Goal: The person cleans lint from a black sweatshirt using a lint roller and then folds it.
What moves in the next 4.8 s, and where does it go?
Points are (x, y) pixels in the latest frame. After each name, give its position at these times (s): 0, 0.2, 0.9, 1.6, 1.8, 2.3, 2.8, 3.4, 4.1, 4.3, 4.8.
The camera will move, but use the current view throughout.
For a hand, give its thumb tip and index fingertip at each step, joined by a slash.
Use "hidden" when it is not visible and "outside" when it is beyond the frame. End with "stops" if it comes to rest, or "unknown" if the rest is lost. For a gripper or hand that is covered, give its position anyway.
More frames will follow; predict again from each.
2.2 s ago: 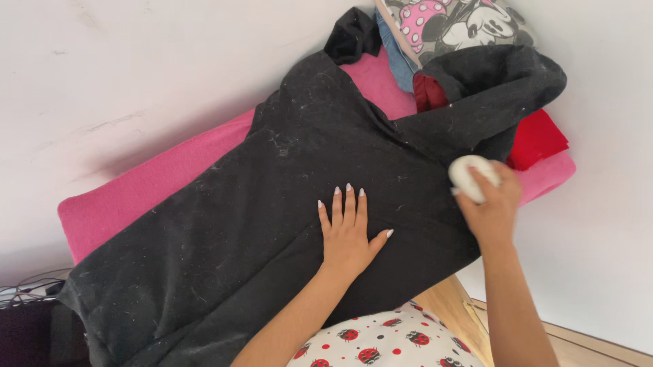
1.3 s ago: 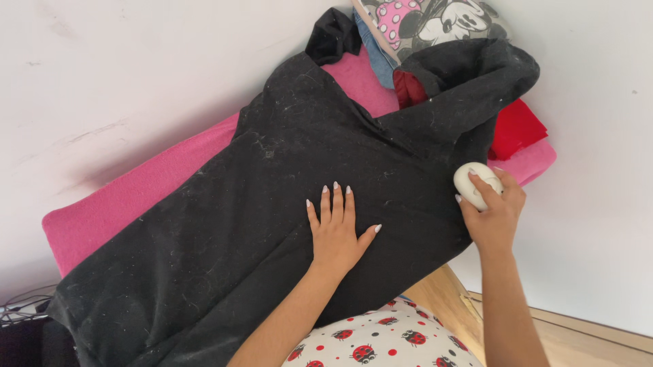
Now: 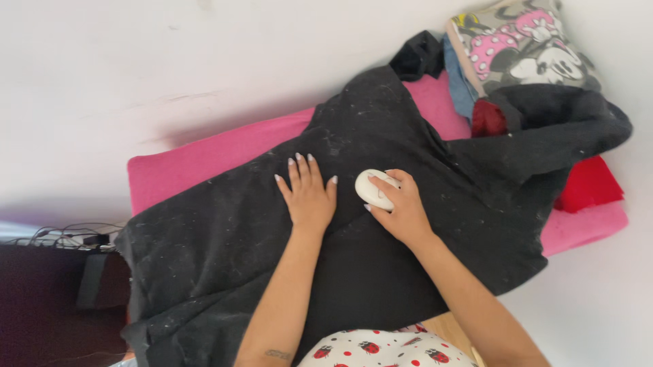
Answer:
black hooded sweatshirt: (345, 219) (345, 219) (345, 219) (337, 217) (333, 215) (341, 209) (352, 208) (357, 204) (360, 203) (356, 211) (363, 212)
white oval lint brush: (377, 190) (431, 159) (329, 156) (217, 198) (209, 199) (216, 187) (339, 123) (257, 186) (259, 215) (327, 155) (329, 148)
left hand: (335, 180)/(311, 158) (335, 179)/(310, 157) (329, 177)/(309, 158) (151, 222)/(114, 224) (149, 222)/(132, 228) (135, 224)/(133, 227) (121, 223)/(116, 228) stops
right hand: (370, 207)/(371, 178) (424, 174)/(429, 148) (325, 173)/(322, 147) (214, 215)/(213, 191) (208, 217)/(196, 194) (206, 201)/(204, 187) (335, 138)/(336, 113) (262, 200)/(247, 180) (268, 235)/(246, 213) (328, 174)/(317, 147) (332, 165)/(321, 143)

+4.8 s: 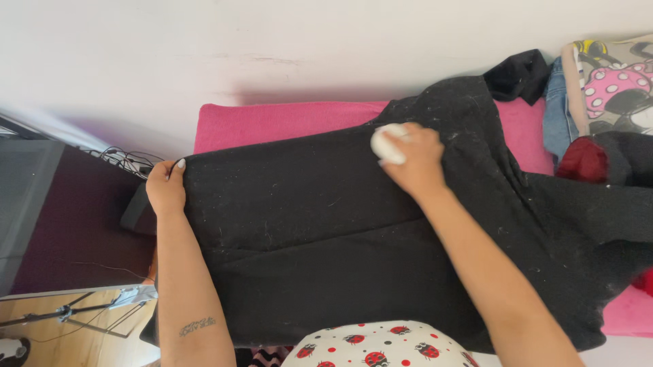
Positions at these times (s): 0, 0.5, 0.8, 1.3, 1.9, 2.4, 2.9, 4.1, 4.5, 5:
white oval lint brush: (391, 144) (399, 135) (493, 114) (472, 133) (492, 146) (466, 178) (407, 174) (466, 121) (519, 100) (522, 109)
right hand: (388, 161)/(384, 137) (391, 156)/(391, 127) (481, 129)/(491, 101) (459, 149)/(468, 120) (478, 162)/(489, 134) (460, 199)/(462, 169) (400, 197)/(398, 167) (453, 135)/(462, 108) (526, 98)/(529, 81) (539, 97)/(540, 98)

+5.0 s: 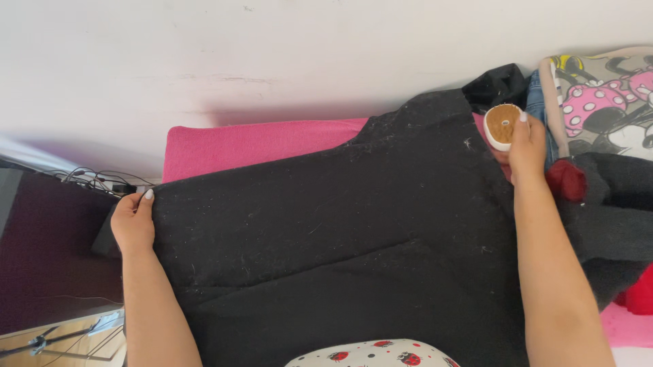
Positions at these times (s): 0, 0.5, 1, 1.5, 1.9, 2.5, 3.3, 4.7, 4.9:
black hooded sweatshirt: (390, 240) (388, 240) (388, 239) (388, 237) (385, 239) (396, 254) (390, 271) (411, 277) (410, 279)
left hand: (149, 194)/(147, 198) (148, 195)/(147, 198) (147, 195)/(145, 198) (148, 192)/(145, 196) (144, 190)/(138, 188) (83, 301)/(83, 295) (289, 293)/(279, 260) (447, 165)/(441, 170) (461, 160)/(458, 167)
right hand: (520, 116)/(521, 115) (461, 142)/(473, 128) (570, 229)/(569, 233) (599, 276)/(601, 242) (453, 118)/(475, 90) (607, 163)/(620, 178) (405, 245)/(399, 228) (431, 211)/(443, 207) (434, 245)/(446, 242)

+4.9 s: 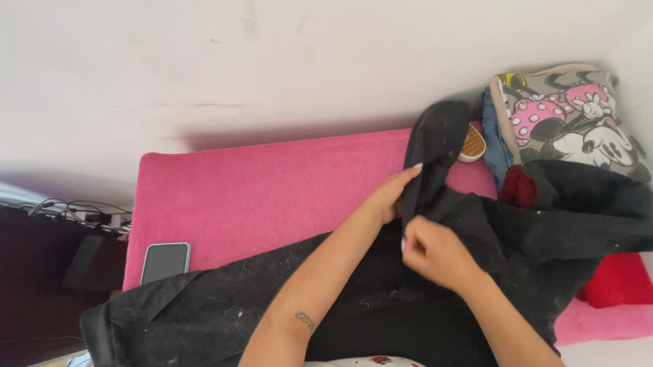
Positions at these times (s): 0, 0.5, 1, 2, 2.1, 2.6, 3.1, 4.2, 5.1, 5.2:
black hooded sweatshirt: (388, 285) (389, 284) (371, 298) (382, 284) stops
white oval lint brush: (470, 144) (470, 144) (470, 144) (470, 144) (470, 144) (453, 132) (318, 232) (313, 248) (290, 272) (290, 270)
left hand: (424, 167)/(424, 174) (268, 215)/(279, 194) outside/(124, 332) (145, 318)/(119, 301) (160, 316)/(134, 296) (157, 316)/(131, 297) (130, 313)/(100, 307) (143, 306)/(125, 309) (280, 300)/(264, 260) (281, 302)/(260, 255)
right hand: (403, 248)/(414, 245) (414, 345)/(417, 349) (431, 261)/(432, 240) (359, 280)/(349, 241) (368, 280)/(357, 239) (442, 146)/(460, 113) (315, 237)/(318, 199) (296, 263)/(314, 224) (282, 288)/(283, 260) (285, 286)/(283, 258)

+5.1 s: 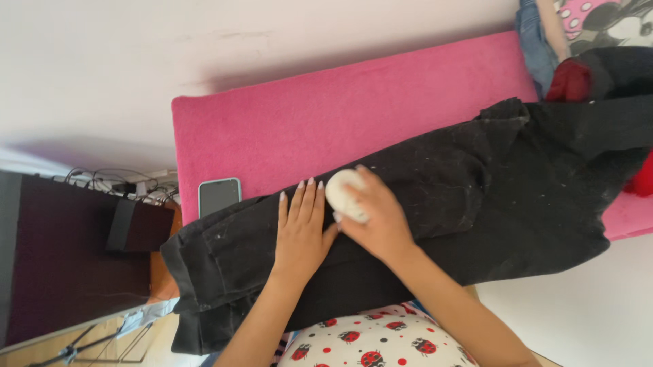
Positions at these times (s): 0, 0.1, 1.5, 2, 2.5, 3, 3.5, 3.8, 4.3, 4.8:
white oval lint brush: (348, 195) (347, 193) (506, 132) (481, 125) (496, 140) (517, 159) (525, 151) (507, 146) (479, 196) (465, 179)
left hand: (338, 223)/(321, 186) (339, 225)/(314, 184) (425, 254)/(432, 213) (401, 216)/(387, 186) (413, 224)/(361, 177) (412, 230)/(395, 187) (461, 233)/(462, 227) (463, 250)/(457, 246) (408, 228)/(370, 177) (411, 233)/(360, 179)
right hand: (338, 213)/(340, 184) (340, 211)/(340, 183) (497, 135)/(493, 115) (445, 148)/(468, 113) (459, 161)/(483, 130) (492, 170)/(517, 143) (531, 146)/(516, 145) (502, 142)/(514, 138) (456, 217)/(466, 187) (439, 197)/(452, 166)

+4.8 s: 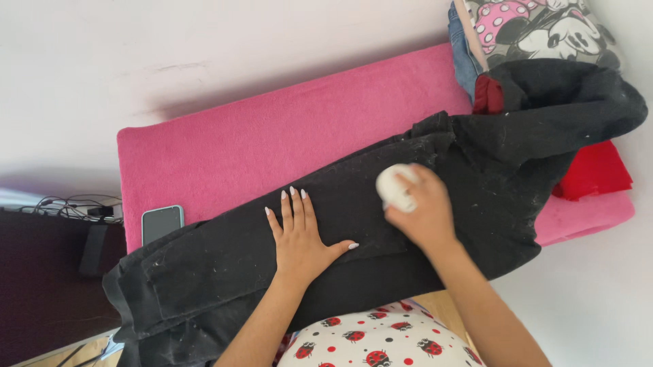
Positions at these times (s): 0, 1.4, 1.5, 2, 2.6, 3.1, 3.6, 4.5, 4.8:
white oval lint brush: (398, 188) (436, 162) (457, 139) (465, 138) (435, 197) (423, 213) (427, 161) (443, 129) (544, 127)
left hand: (357, 243)/(305, 192) (357, 240)/(306, 190) (357, 240)/(306, 190) (356, 243)/(311, 190) (398, 258)/(395, 222) (396, 237)/(400, 223) (399, 239)/(400, 229) (409, 180)/(394, 142) (418, 165)/(399, 137)
right hand: (390, 203)/(397, 171) (430, 176)/(435, 148) (446, 157)/(457, 127) (450, 159)/(461, 127) (431, 219)/(431, 185) (424, 229)/(421, 198) (418, 178)/(423, 148) (435, 145)/(443, 115) (553, 130)/(565, 104)

